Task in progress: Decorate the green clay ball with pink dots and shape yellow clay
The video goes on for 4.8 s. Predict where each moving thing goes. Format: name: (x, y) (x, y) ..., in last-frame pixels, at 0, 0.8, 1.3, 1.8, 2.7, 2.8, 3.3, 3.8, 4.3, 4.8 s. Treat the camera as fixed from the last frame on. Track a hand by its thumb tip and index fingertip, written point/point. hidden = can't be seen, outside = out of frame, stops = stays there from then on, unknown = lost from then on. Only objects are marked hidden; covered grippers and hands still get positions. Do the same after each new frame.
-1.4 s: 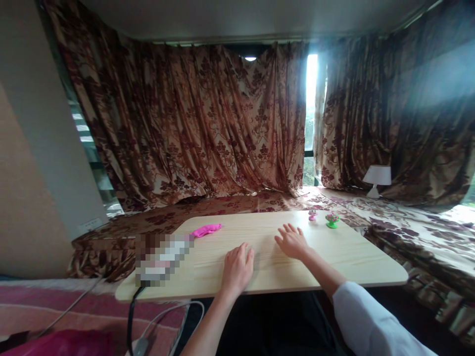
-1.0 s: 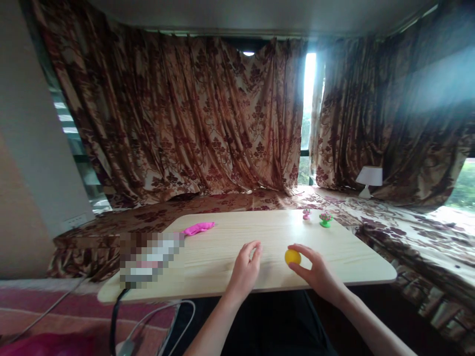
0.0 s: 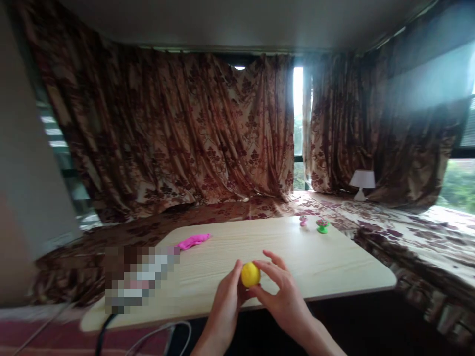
yellow clay ball: (250, 274) (249, 281) hidden hidden hidden hidden hidden (232, 279) (233, 281) (235, 283)
left hand: (241, 263)/(253, 266) (242, 265)/(253, 262) (228, 256)/(252, 246) (240, 264)/(261, 256) (244, 278)/(245, 261) (259, 273)/(259, 257) (246, 283)/(245, 262) (232, 262)/(233, 253) (262, 248)/(257, 238) (269, 277)/(269, 261)
right hand: (255, 289)/(251, 265) (252, 297)/(249, 264) (202, 304)/(206, 258) (222, 269)/(220, 244) (283, 246)/(280, 239) stops

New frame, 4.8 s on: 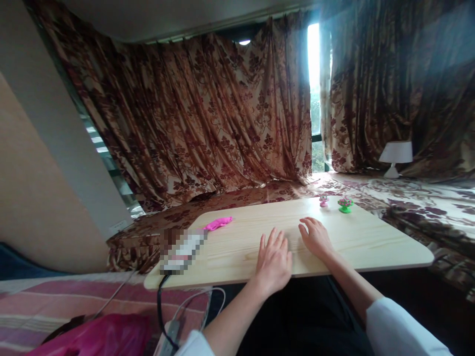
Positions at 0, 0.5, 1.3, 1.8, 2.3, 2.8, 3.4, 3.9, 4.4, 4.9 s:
left hand: (289, 251)/(289, 238) (257, 250)/(258, 237) (284, 257)/(286, 243) (255, 242)/(256, 234) (276, 227)/(274, 222) (294, 241)/(292, 230) (275, 261)/(277, 246) (253, 237)/(255, 232) (286, 230)/(279, 221) (294, 250)/(293, 238)

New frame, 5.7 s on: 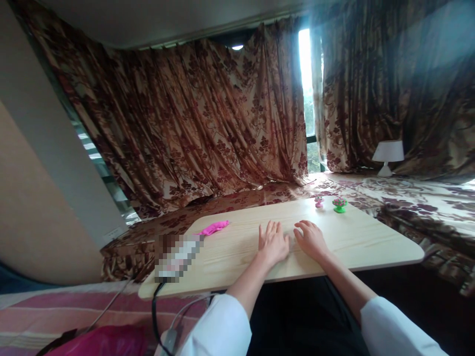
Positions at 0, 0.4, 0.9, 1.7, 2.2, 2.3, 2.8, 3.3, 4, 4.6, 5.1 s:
yellow clay ball: hidden (258, 254) (259, 252) (260, 249) hidden hidden hidden (260, 247) (267, 249) (262, 253) (258, 258)
left hand: (289, 237)/(281, 224) (261, 252)/(259, 236) (275, 232)/(270, 222) (270, 229)/(266, 222) (291, 245)/(290, 231) (290, 233)/(286, 222) (278, 261)/(277, 242) (264, 230)/(258, 222) (279, 227)/(271, 220) (299, 243)/(295, 230) (254, 250)/(254, 240)

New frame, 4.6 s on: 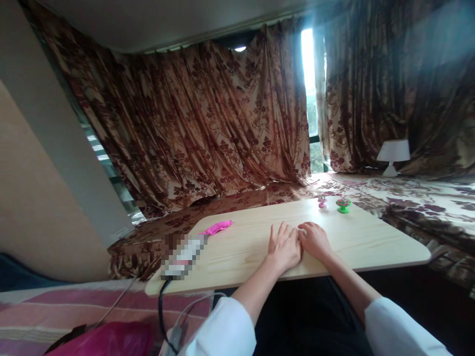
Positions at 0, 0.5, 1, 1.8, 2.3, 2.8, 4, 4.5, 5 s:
left hand: (302, 243)/(298, 230) (256, 249)/(257, 239) (286, 230)/(280, 223) (285, 235)/(278, 224) (292, 247)/(291, 236) (269, 255)/(271, 240) (278, 231)/(275, 224) (292, 257)/(293, 242) (261, 246)/(262, 237)

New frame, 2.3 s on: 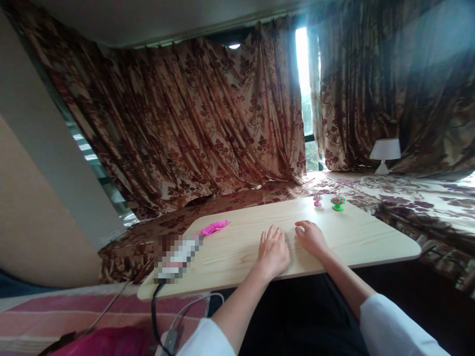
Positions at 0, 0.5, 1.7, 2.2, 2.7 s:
left hand: (287, 246)/(287, 235) (264, 255)/(266, 240) (274, 230)/(271, 223) (287, 256)/(289, 241) (257, 246)/(258, 237)

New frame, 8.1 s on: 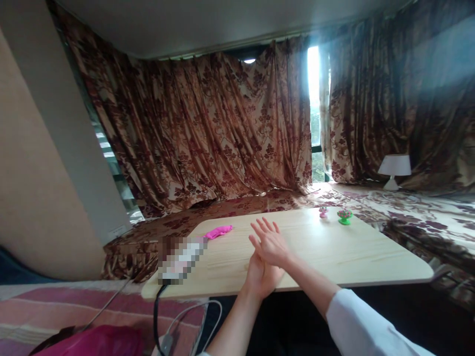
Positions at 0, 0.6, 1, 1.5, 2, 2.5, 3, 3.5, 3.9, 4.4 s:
yellow clay ball: hidden (278, 242) (274, 249) (273, 253) (277, 256) (274, 253) (273, 249) (273, 248) (273, 249) (262, 244)
left hand: (265, 243)/(275, 237) (270, 242)/(275, 242) (273, 246)/(275, 241) (278, 255)/(280, 245) (276, 256)/(272, 249) (273, 253)/(273, 249) (273, 250)/(272, 245) (273, 249)/(271, 243) (273, 250)/(271, 243) (264, 245)/(260, 235)
right hand: (255, 239)/(253, 226) (280, 253)/(279, 234) (278, 258)/(274, 242) (279, 261)/(271, 249) (285, 241)/(277, 231) (304, 236)/(296, 233) unknown

